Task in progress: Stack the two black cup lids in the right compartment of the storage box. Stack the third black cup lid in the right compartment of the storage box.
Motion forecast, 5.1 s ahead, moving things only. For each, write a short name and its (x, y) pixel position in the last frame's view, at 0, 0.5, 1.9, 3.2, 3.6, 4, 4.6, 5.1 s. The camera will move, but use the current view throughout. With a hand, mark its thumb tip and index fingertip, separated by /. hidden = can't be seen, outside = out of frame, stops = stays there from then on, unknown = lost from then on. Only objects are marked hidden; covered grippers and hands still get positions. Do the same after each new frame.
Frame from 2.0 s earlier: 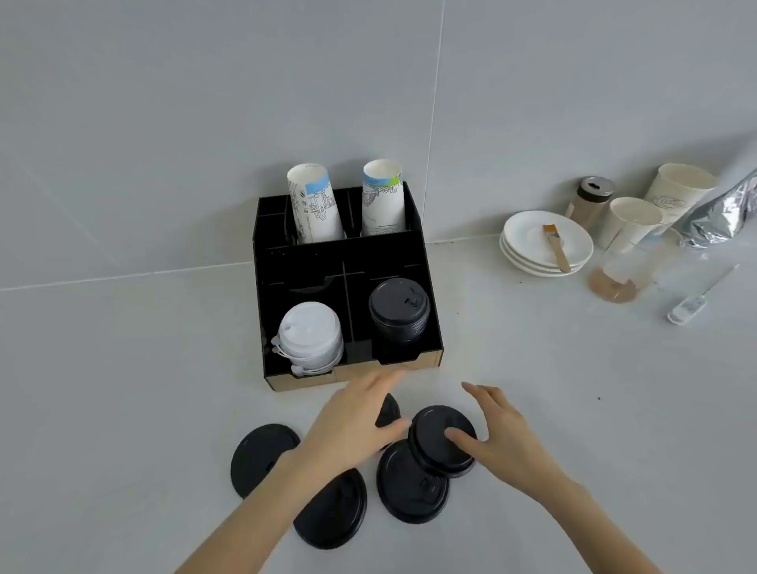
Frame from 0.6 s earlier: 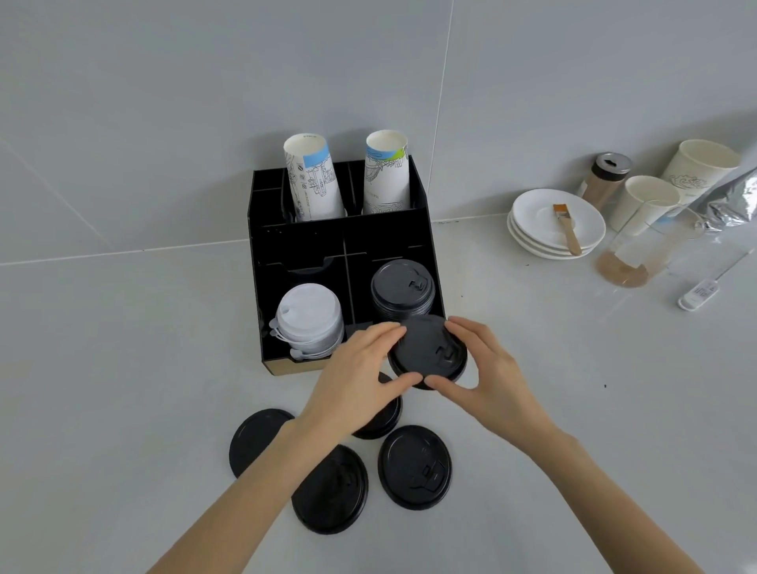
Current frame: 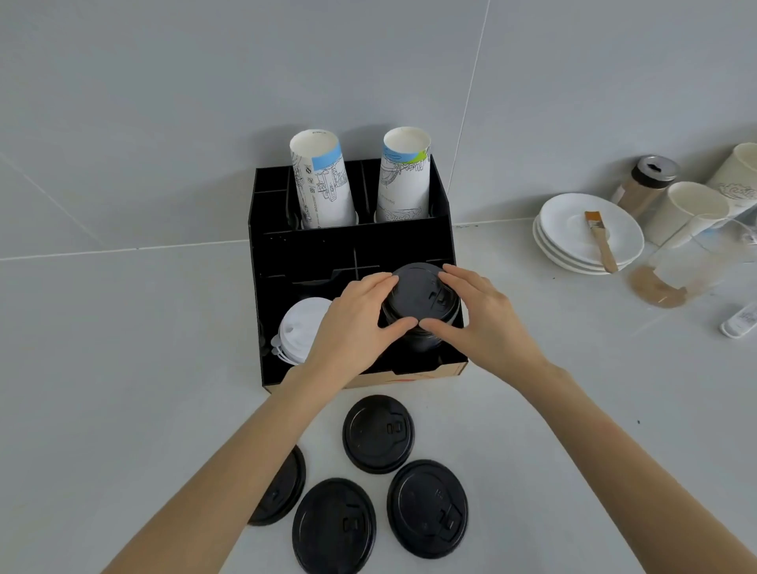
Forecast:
black cup lid: (378, 433) (378, 433) (378, 433) (396, 376) (415, 310) (422, 294) stops
left hand: (415, 315)/(397, 268) (416, 319)/(398, 276) (375, 419)/(373, 374) (384, 404)/(378, 345) (399, 337)/(392, 293) (415, 316)/(403, 271) (411, 315)/(403, 274) (409, 324)/(403, 279)
right hand: (420, 316)/(436, 266) (422, 321)/(435, 276) (393, 428)/(397, 380) (407, 409)/(419, 352) (423, 342)/(440, 297) (426, 318)/(449, 282) (423, 323)/(446, 287) (429, 329)/(448, 292)

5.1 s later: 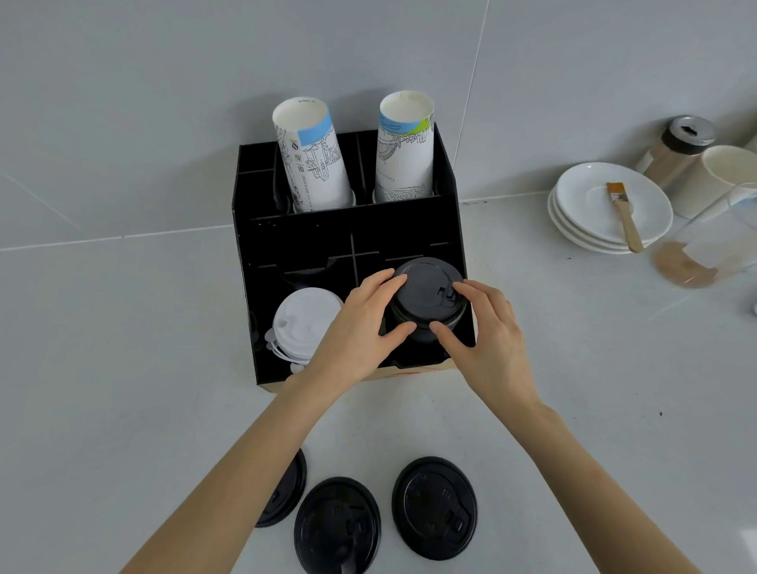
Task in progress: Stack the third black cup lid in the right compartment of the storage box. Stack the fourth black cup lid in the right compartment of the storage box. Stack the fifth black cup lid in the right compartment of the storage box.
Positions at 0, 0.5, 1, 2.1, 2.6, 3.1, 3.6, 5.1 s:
black cup lid: (434, 508) (434, 508) (434, 508) (436, 436) (432, 346) (429, 286) (429, 287) (424, 292)
left hand: (413, 317)/(405, 267) (409, 388)/(407, 336) (423, 507)/(420, 434) (424, 463)/(417, 387) (416, 366)/(408, 301) (416, 308)/(407, 256) (418, 306)/(407, 258) (323, 511)/(319, 452)
right hand: (434, 323)/(455, 281) (448, 381)/(462, 328) (442, 522)/(458, 448) (447, 474)/(458, 405) (445, 376)/(459, 314) (439, 314)/(454, 260) (438, 312)/(453, 264) (349, 553)/(345, 471)

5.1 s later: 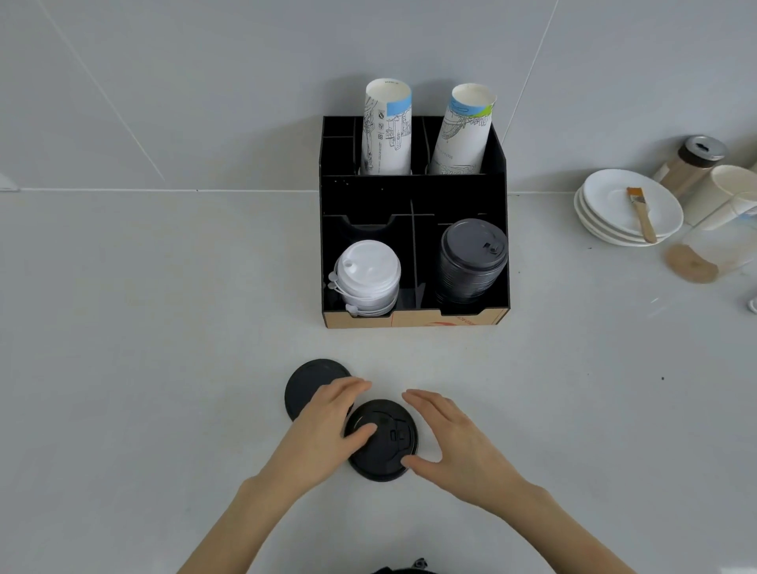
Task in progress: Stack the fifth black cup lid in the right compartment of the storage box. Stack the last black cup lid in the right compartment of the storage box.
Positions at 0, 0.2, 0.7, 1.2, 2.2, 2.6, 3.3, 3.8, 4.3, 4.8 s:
black cup lid: (381, 439) (381, 440) (383, 435) (420, 361) (478, 238) stops
left hand: (376, 414)/(373, 370) (379, 434)/(375, 383) (386, 450)/(381, 391) (413, 383)/(405, 325) (468, 253)/(462, 216) (469, 253)/(462, 218) (462, 260)/(456, 220) (394, 287)/(388, 248) (317, 368)/(307, 325) (314, 408)/(303, 356)
right hand: (397, 448)/(396, 385) (394, 461)/(388, 399) (396, 450)/(391, 395) (433, 387)/(439, 332) (490, 258)/(503, 220) (489, 259)/(501, 223) (485, 264)/(499, 220) (417, 306)/(422, 255) (347, 386)/(348, 333) (332, 410)/(331, 358)

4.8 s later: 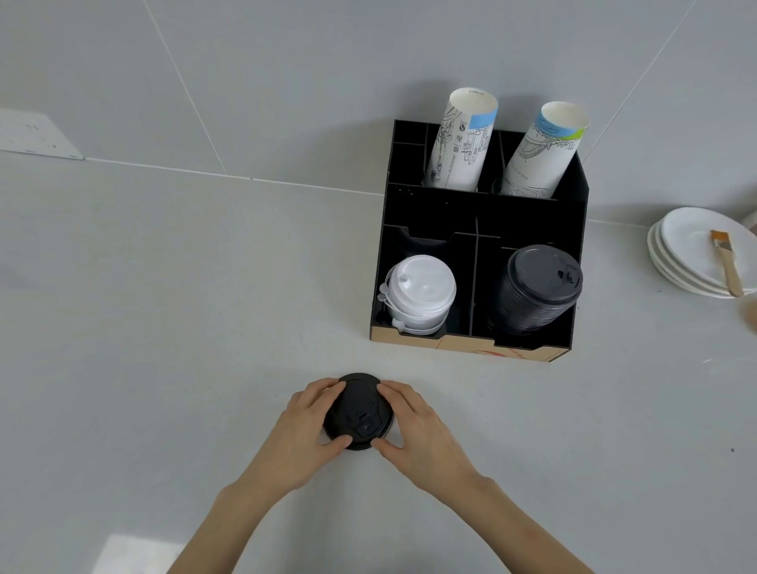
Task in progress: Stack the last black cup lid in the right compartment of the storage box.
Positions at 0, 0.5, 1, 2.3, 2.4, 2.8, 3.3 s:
black cup lid: (358, 411) (372, 412) (427, 370) (560, 271) (557, 271) (550, 274) (550, 271)
left hand: (352, 425)/(346, 369) (367, 426)/(365, 375) (423, 388)/(414, 339) (566, 291)/(541, 248) (565, 289)/(539, 246) (546, 296)/(526, 248) (537, 293)/(523, 246)
right hand: (371, 430)/(374, 375) (387, 427)/(391, 377) (439, 393)/(450, 344) (566, 296)/(580, 252) (563, 296)/(574, 253) (560, 297)/(569, 253) (564, 295)/(576, 253)

